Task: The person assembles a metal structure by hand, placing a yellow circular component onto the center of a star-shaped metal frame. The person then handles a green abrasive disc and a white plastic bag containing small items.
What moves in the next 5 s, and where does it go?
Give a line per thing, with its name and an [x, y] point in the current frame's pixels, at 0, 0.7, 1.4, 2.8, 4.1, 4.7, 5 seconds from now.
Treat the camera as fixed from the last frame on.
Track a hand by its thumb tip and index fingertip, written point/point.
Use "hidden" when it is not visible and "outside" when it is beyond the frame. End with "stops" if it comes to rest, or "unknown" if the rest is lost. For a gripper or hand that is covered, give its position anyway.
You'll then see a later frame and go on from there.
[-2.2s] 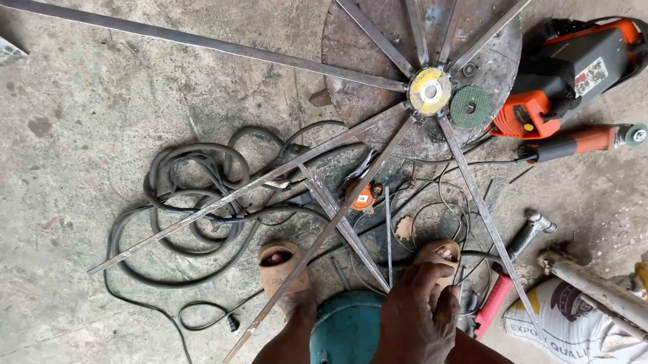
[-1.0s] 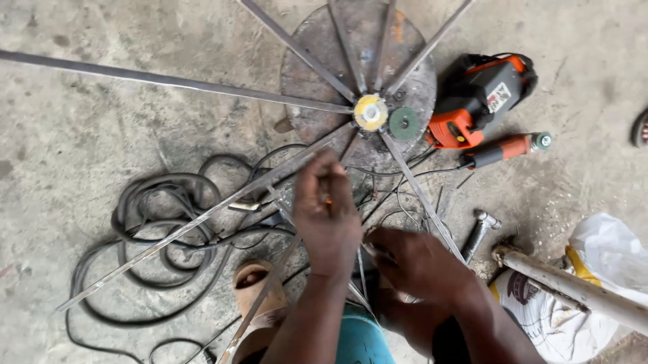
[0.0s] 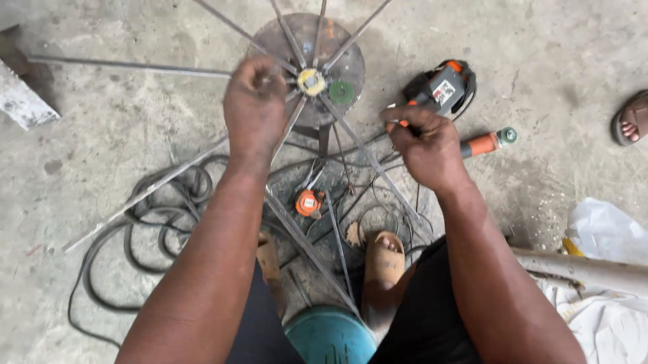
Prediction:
small white chalk stick: [393, 120] [390, 105] [388, 92] [377, 97] hidden hidden [381, 104]
left hand: [280, 79]/[278, 65] [315, 104]/[302, 63] [317, 97]/[309, 64] stops
right hand: [391, 126]/[384, 116] [392, 102]/[388, 91] [381, 106]/[380, 95] [370, 112]/[368, 103] [366, 116]/[364, 106] [371, 115]/[366, 102] [381, 115]/[380, 89]

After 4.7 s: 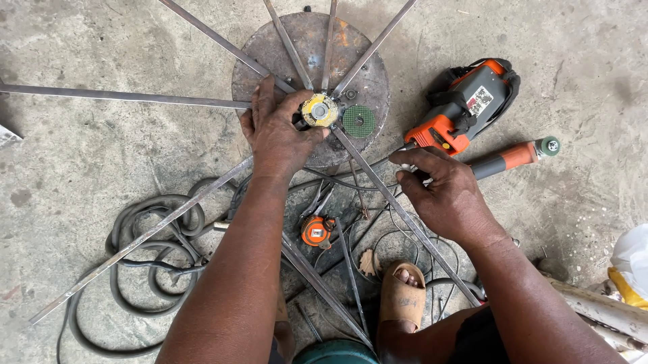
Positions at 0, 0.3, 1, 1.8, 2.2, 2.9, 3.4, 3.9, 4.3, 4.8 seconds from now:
yellow abrasive disc with green back: [319, 110] [320, 110] [313, 104] outside outside outside outside outside outside outside
small white chalk stick: hidden [411, 152] hidden hidden outside outside outside outside hidden hidden
left hand: [329, 132]/[312, 94] [328, 131]/[313, 94] [319, 130]/[303, 78] outside outside outside outside/[341, 352] outside/[349, 351] outside outside
right hand: [399, 170]/[392, 153] [411, 168]/[410, 132] [419, 157]/[407, 148] outside outside outside outside outside/[417, 347] outside [363, 363]/[369, 357]

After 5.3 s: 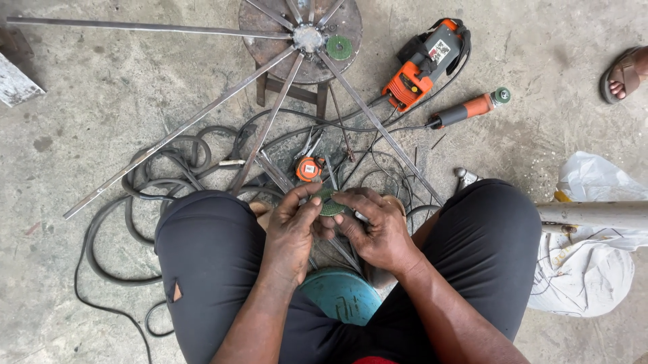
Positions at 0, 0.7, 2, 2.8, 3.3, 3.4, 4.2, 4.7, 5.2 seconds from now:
yellow abrasive disc with green back: [329, 204] [364, 43] [314, 45] outside [454, 64] [466, 88] [562, 287] [635, 230] [435, 144]
white plastic bag of small items: hidden hidden hidden hidden hidden hidden [637, 253] [597, 78] [356, 209]
left hand: [317, 202]/[321, 187] [393, 128]/[396, 131] [394, 172]/[389, 166] [391, 165]/[385, 160] [375, 155]/[376, 153] [375, 138]/[378, 134] [573, 205]/[620, 136] [513, 86]/[525, 56] [300, 214]/[321, 202]
right hand: [333, 216]/[330, 196] [374, 38]/[373, 48] [325, 41]/[325, 35] outside [458, 16]/[456, 20] [456, 43]/[453, 46] [589, 306]/[596, 304] outside/[647, 239] [444, 210]/[461, 167]

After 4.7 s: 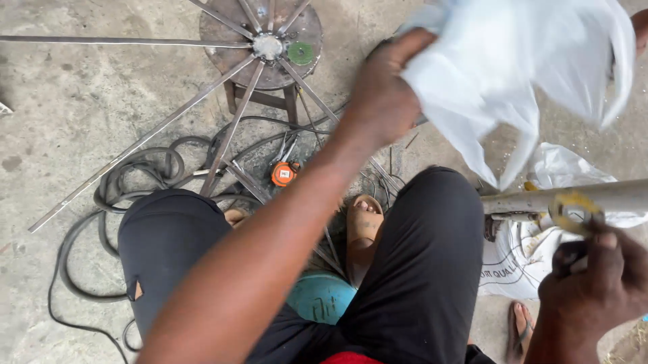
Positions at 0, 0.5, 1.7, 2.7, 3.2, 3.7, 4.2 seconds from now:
yellow abrasive disc with green back: [575, 212] [374, 140] [488, 279] [342, 265] [346, 258] [383, 265] [386, 233]
small white chalk stick: hidden [412, 197] hidden [372, 298] [373, 298] [406, 309] [401, 287]
white plastic bag of small items: [516, 71] [303, 208] [320, 263] [287, 265] [270, 272] [305, 268] [307, 272]
left hand: [445, 82]/[452, 53] [248, 217]/[271, 204] [271, 320]/[268, 312] [295, 313]/[279, 246] [302, 341]/[305, 320] [321, 280]/[314, 270] [305, 318]/[314, 260]
right hand: [592, 238]/[587, 221] [386, 203]/[401, 162] [535, 281]/[511, 269] [336, 301]/[350, 274] [347, 292]/[359, 267] [377, 302]/[397, 274] [373, 280]/[395, 246]

